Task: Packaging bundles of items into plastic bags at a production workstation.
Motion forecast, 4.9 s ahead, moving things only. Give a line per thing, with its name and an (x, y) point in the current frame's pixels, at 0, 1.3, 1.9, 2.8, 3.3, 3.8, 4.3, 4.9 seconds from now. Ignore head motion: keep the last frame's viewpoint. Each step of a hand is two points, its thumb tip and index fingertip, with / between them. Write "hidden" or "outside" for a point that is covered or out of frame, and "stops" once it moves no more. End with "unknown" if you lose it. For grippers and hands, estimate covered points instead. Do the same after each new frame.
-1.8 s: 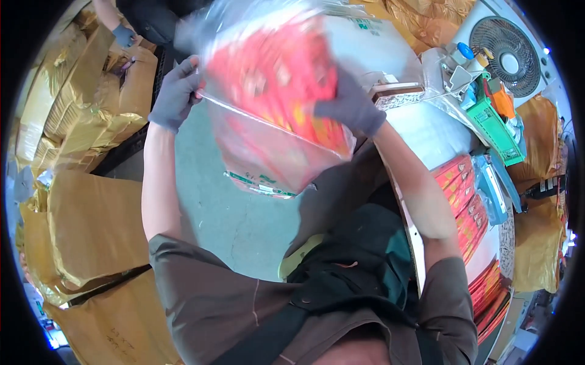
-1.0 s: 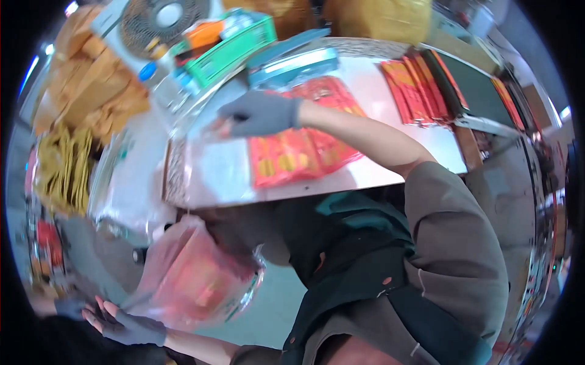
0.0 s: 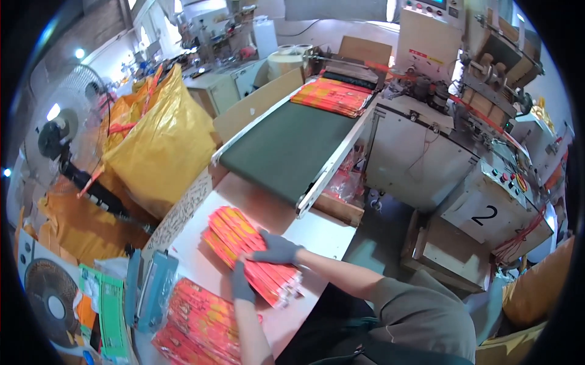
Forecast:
bundle of red and yellow paper sleeves: (251, 254) (291, 364) outside outside (290, 363) (295, 354) (295, 353) (298, 346)
small clear plastic bag: hidden outside outside outside outside (198, 335) (201, 334) (215, 317)
left hand: (241, 258)/(244, 253) (258, 344)/(254, 331) outside outside outside (236, 338)/(232, 346) (222, 345)/(225, 341) (277, 334)/(267, 342)
right hand: (249, 259)/(259, 231) (248, 340)/(244, 339) (240, 346)/(239, 346) (246, 339)/(245, 340) (244, 338)/(245, 337) (245, 339)/(239, 336) (250, 332)/(247, 332) (254, 318)/(234, 295)

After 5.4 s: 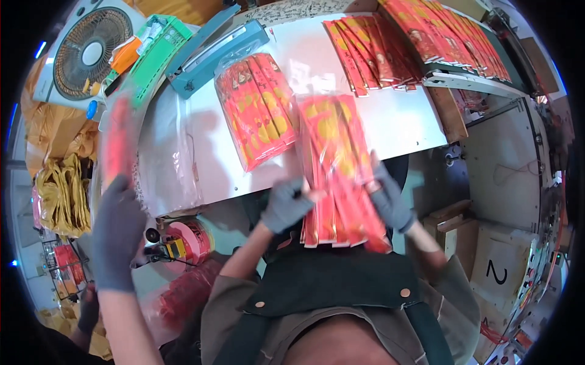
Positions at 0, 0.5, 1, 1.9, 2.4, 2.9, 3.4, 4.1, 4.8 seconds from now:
bundle of red and yellow paper sleeves: (340, 172) (409, 96) (381, 95) (266, 74) (266, 84) (245, 116) (238, 117) stops
small clear plastic bag: (333, 146) (409, 96) (380, 90) (266, 74) (266, 84) (245, 116) (238, 117) stops
bundle of red and yellow paper sleeves: (370, 53) (370, 53) (370, 53) (370, 53) (370, 53) (370, 53) (355, 39) (353, 50) (343, 79)
left hand: (321, 193)/(305, 198) (342, 26)/(336, 9) (371, 137)/(339, 41) (238, 58)/(242, 55) (232, 65)/(238, 65) (283, 67)/(269, 56) (323, 47)/(303, 34) (344, 46)/(332, 45) (351, 153)/(340, 120)
right hand: (373, 187)/(372, 156) (478, 64)/(481, 62) (405, 87)/(407, 55) (229, 11)/(241, 9) (236, 16)/(243, 9) (443, 30)/(457, 27) (371, 36)/(379, 24) (363, 46)/(385, 40) (351, 154)/(355, 97)

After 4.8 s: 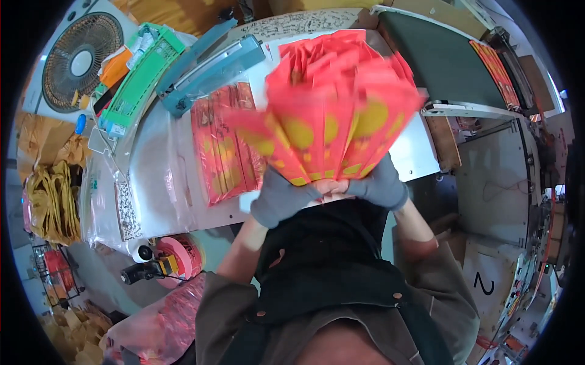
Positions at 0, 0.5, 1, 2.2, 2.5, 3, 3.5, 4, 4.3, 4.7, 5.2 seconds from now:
bundle of red and yellow paper sleeves: (331, 119) (317, 170) (279, 229) (283, 232) (282, 230) (284, 230) (285, 230) (287, 229) (294, 226) (298, 224) (306, 209)
small clear plastic bag: hidden hidden (145, 183) (158, 191) (159, 186) (160, 185) (160, 185) (188, 158) (200, 168) (220, 155) (302, 184)
left hand: (336, 191)/(326, 154) (345, 193)/(269, 107) (201, 191)/(195, 171) (154, 197)/(150, 198) (155, 193)/(153, 192) (158, 192)/(153, 190) (158, 194)/(153, 192) (231, 162)/(227, 166) (245, 172)/(248, 173) (271, 167)/(269, 161) (291, 250)/(286, 247)
right hand: (336, 192)/(343, 131) (331, 187)/(334, 112) (271, 170)/(268, 172) (275, 164)/(275, 167) (276, 164)/(275, 166) (277, 165)/(274, 166) (278, 164)/(274, 166) (264, 167)/(257, 164) (268, 167)/(266, 167) (287, 165)/(281, 163) (332, 223)/(321, 189)

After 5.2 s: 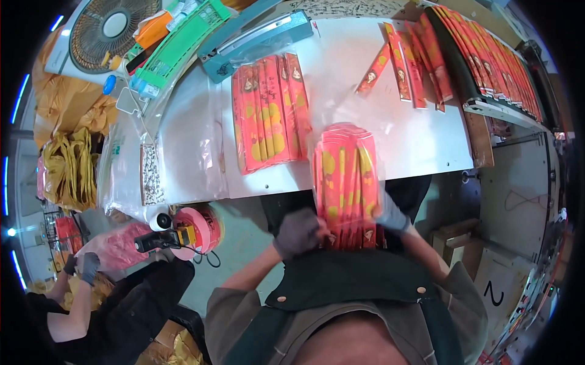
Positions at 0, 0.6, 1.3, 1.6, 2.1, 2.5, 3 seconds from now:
bundle of red and yellow paper sleeves: (346, 187) (357, 186) (377, 88) (360, 124) (295, 93) (288, 81) (284, 93)
small clear plastic bag: (348, 160) (357, 163) (377, 84) (359, 117) (292, 87) (288, 81) (284, 93)
blue heat sealer with hinged arm: (254, 38) (254, 38) (254, 38) (254, 38) (240, 35) (248, 42) (245, 33)
left hand: (323, 229)/(319, 225) (328, 227)/(326, 224) (291, 33)/(282, 13) (318, 104)/(334, 83) (279, 65)/(281, 62) (263, 63)/(261, 56) (264, 65)/(249, 55)
right hand: (372, 204)/(361, 170) (380, 228)/(371, 196) (486, 69)/(482, 59) (358, 101)/(359, 69) outside (275, 5)/(284, 4) (299, 16)/outside

